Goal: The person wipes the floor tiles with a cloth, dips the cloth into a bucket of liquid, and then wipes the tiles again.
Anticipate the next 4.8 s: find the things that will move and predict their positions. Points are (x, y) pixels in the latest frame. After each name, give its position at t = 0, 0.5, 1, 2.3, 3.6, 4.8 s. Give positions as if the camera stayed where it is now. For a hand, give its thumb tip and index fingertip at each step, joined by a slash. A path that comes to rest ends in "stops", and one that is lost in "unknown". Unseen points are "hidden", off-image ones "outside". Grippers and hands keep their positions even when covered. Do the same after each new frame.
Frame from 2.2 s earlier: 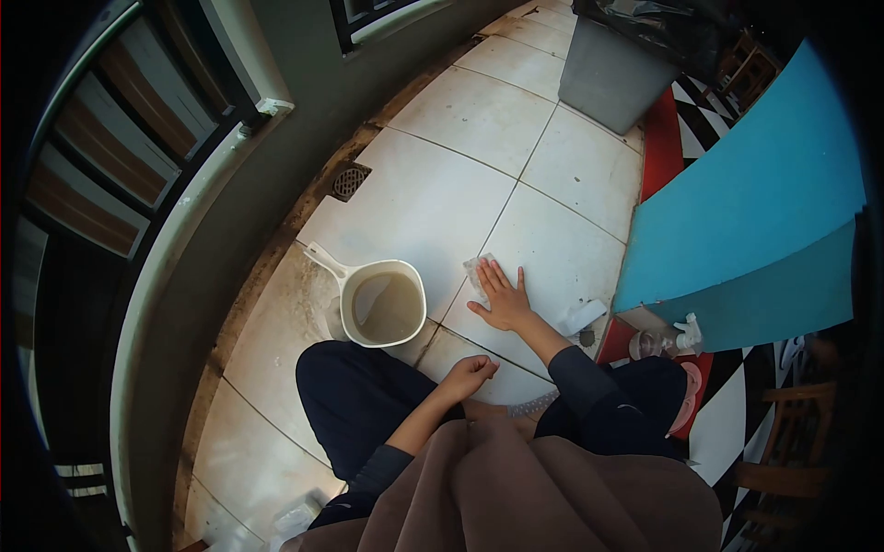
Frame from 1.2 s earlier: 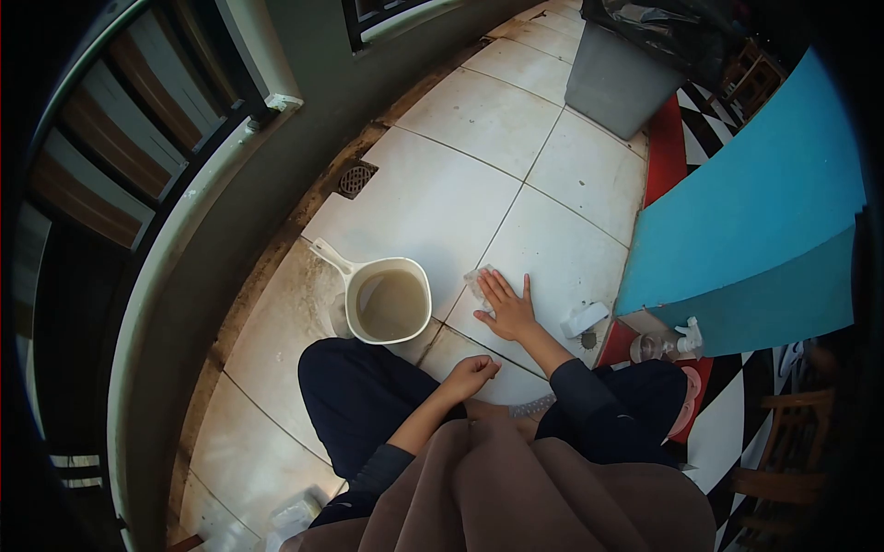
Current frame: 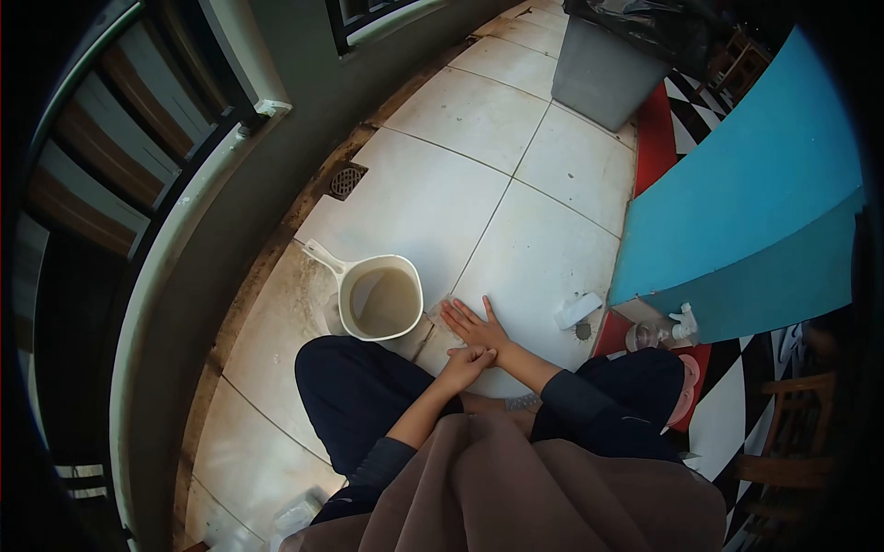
thin grayish-white cloth: (443, 312) (494, 339) (474, 331) (453, 300) (481, 252) (473, 272)
right hand: (449, 352)/(443, 313) (506, 373)/(491, 343) (487, 365)/(470, 336) (457, 335)/(452, 299) (472, 277)/(479, 247) (461, 316)/(469, 274)

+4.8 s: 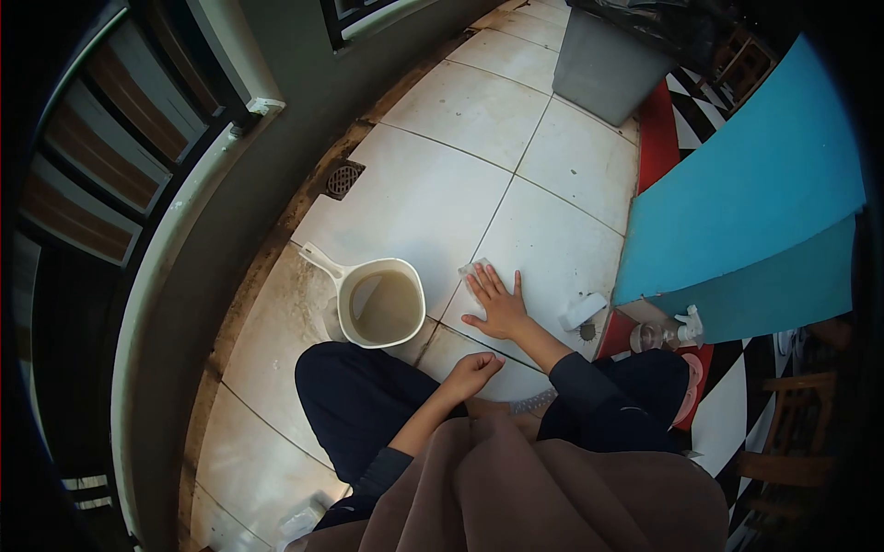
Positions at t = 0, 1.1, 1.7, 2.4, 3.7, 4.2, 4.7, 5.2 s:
thin grayish-white cloth: (475, 273) (514, 177) (504, 224) hidden (468, 333) (484, 359) (366, 307) (363, 326)
left hand: (504, 359)/(486, 378) (504, 361)/(484, 377) (503, 361)/(484, 377) (497, 366)/(485, 383) (491, 366)/(483, 383) (452, 383)/(445, 403) (439, 370)/(436, 391) (444, 361)/(441, 381)
right hand: (464, 319)/(471, 275) (503, 195)/(517, 177) (490, 252)/(502, 222) unknown

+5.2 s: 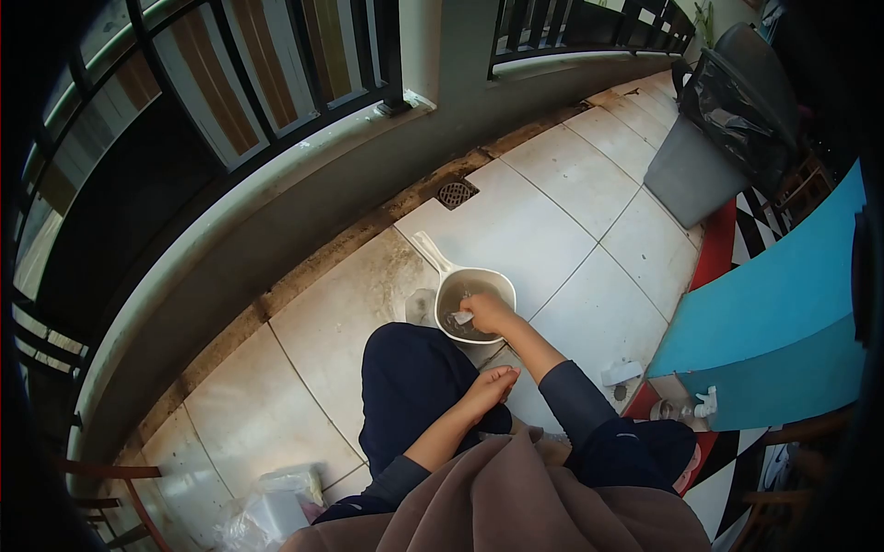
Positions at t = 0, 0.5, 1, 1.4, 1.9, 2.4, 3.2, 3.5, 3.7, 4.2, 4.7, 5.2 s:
thin grayish-white cloth: (461, 317) (472, 299) stops
white rectangular sponge block: (622, 373) (622, 373) (622, 373) (622, 373) (600, 342) (574, 361) (580, 368) (568, 370) (566, 371) (569, 356) (564, 339) (572, 310)
left hand: (518, 369)/(510, 385) (519, 367)/(510, 384) (521, 377)/(515, 387) (531, 405)/(547, 394) (538, 394)/(544, 391) stops
right hand: (476, 318)/(466, 313) (483, 302)/(474, 292) (487, 323)/(475, 316) (628, 369)/(621, 354) (597, 354)/(603, 339) (581, 364)/(590, 351) (576, 382)/(591, 362) (566, 379)/(581, 363) (560, 381)/(579, 362) (568, 365)/(581, 351) (564, 350)/(575, 337) (571, 319)/(582, 308)

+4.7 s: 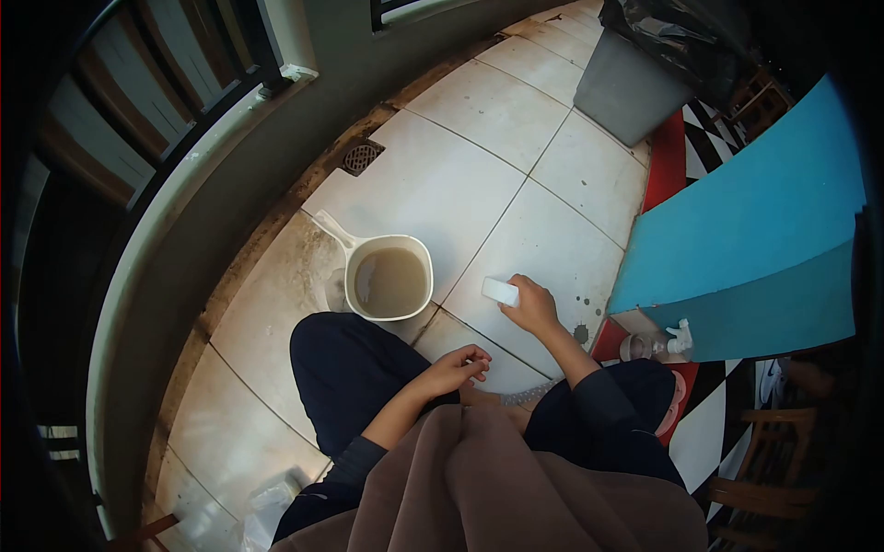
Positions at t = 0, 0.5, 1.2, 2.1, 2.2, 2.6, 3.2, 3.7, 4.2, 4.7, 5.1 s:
white rectangular sponge block: (501, 291) (505, 256) (498, 261) (450, 254) (423, 262) (376, 277) (386, 285) (388, 277) (421, 275) (527, 304) (522, 272)
left hand: (484, 362)/(489, 362) (481, 358)/(486, 358) (483, 359)/(486, 362) (484, 361)/(486, 365) (486, 361)/(487, 364) (488, 360)/(488, 365) (489, 360)/(488, 366) (490, 359)/(485, 367) (483, 364)/(477, 363) (490, 361)/(440, 322) (495, 374)/(439, 321)
right hand: (503, 304)/(513, 287) (505, 268)/(516, 254) (499, 274)/(511, 258) (472, 246)/(466, 255) (434, 256)/(441, 257) (395, 285)/(402, 259) (404, 291)/(410, 262) (403, 287)/(415, 259) (429, 271)/(438, 268) (521, 316)/(531, 295) (519, 286)/(528, 271)

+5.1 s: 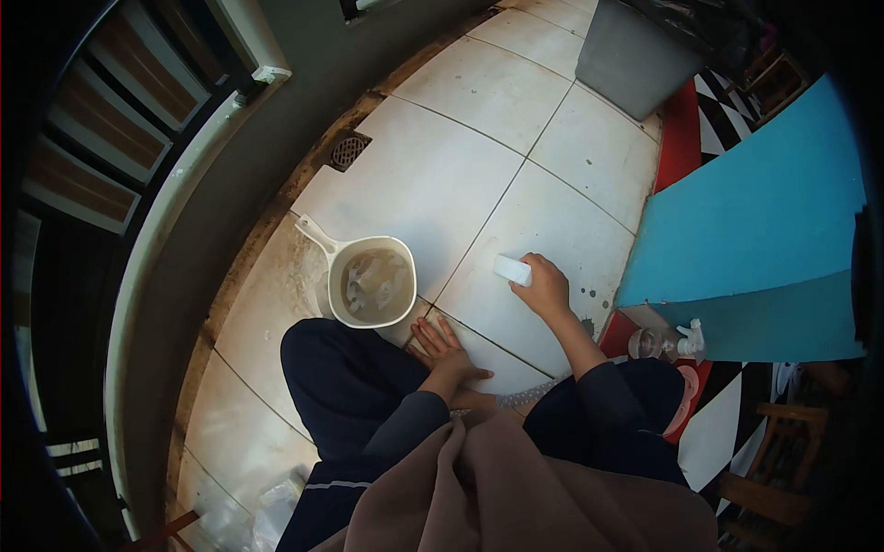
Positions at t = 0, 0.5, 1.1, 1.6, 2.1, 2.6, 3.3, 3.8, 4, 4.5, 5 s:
white rectangular sponge block: (514, 270) (506, 251) (472, 290) (478, 276) (486, 248) (495, 236) (494, 231) (478, 264) (501, 237) (509, 253) (527, 237)
right hand: (514, 282)/(524, 266) (506, 262)/(516, 247) (478, 303)/(483, 284) (484, 289)/(491, 269) (491, 260)/(499, 244) (499, 249)/(509, 231) (499, 242)/(508, 226) (484, 281)/(491, 259) (505, 250)/(514, 232) (513, 269)/(521, 251) (529, 253)/(538, 237)

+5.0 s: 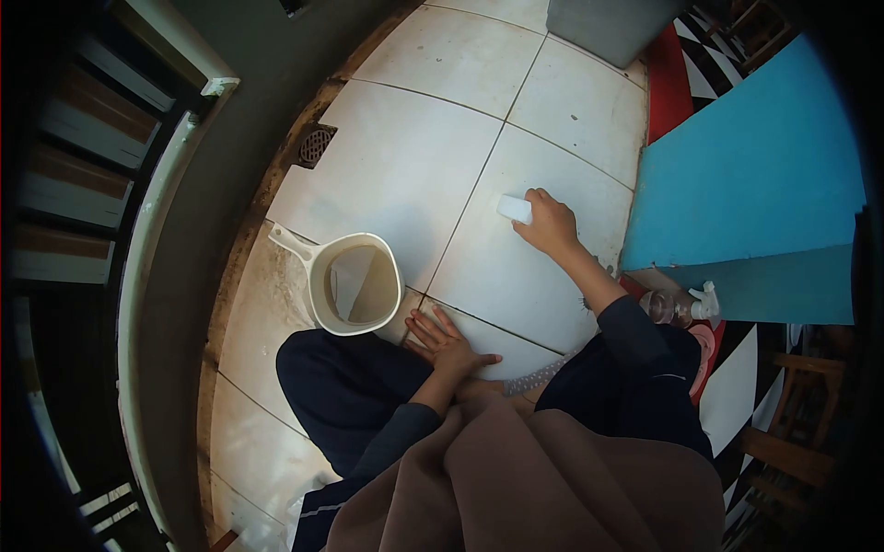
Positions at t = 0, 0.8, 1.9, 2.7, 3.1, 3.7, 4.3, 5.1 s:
white rectangular sponge block: (515, 208) (493, 259) (507, 232) (509, 254) (521, 211) (499, 243) (479, 259) (490, 187)
right hand: (519, 226)/(528, 207) (503, 274)/(508, 253) (516, 244)/(521, 224) (516, 269)/(524, 249) (524, 226)/(535, 208) (506, 257)/(514, 238) (489, 275)/(492, 254) (494, 199)/(504, 182)

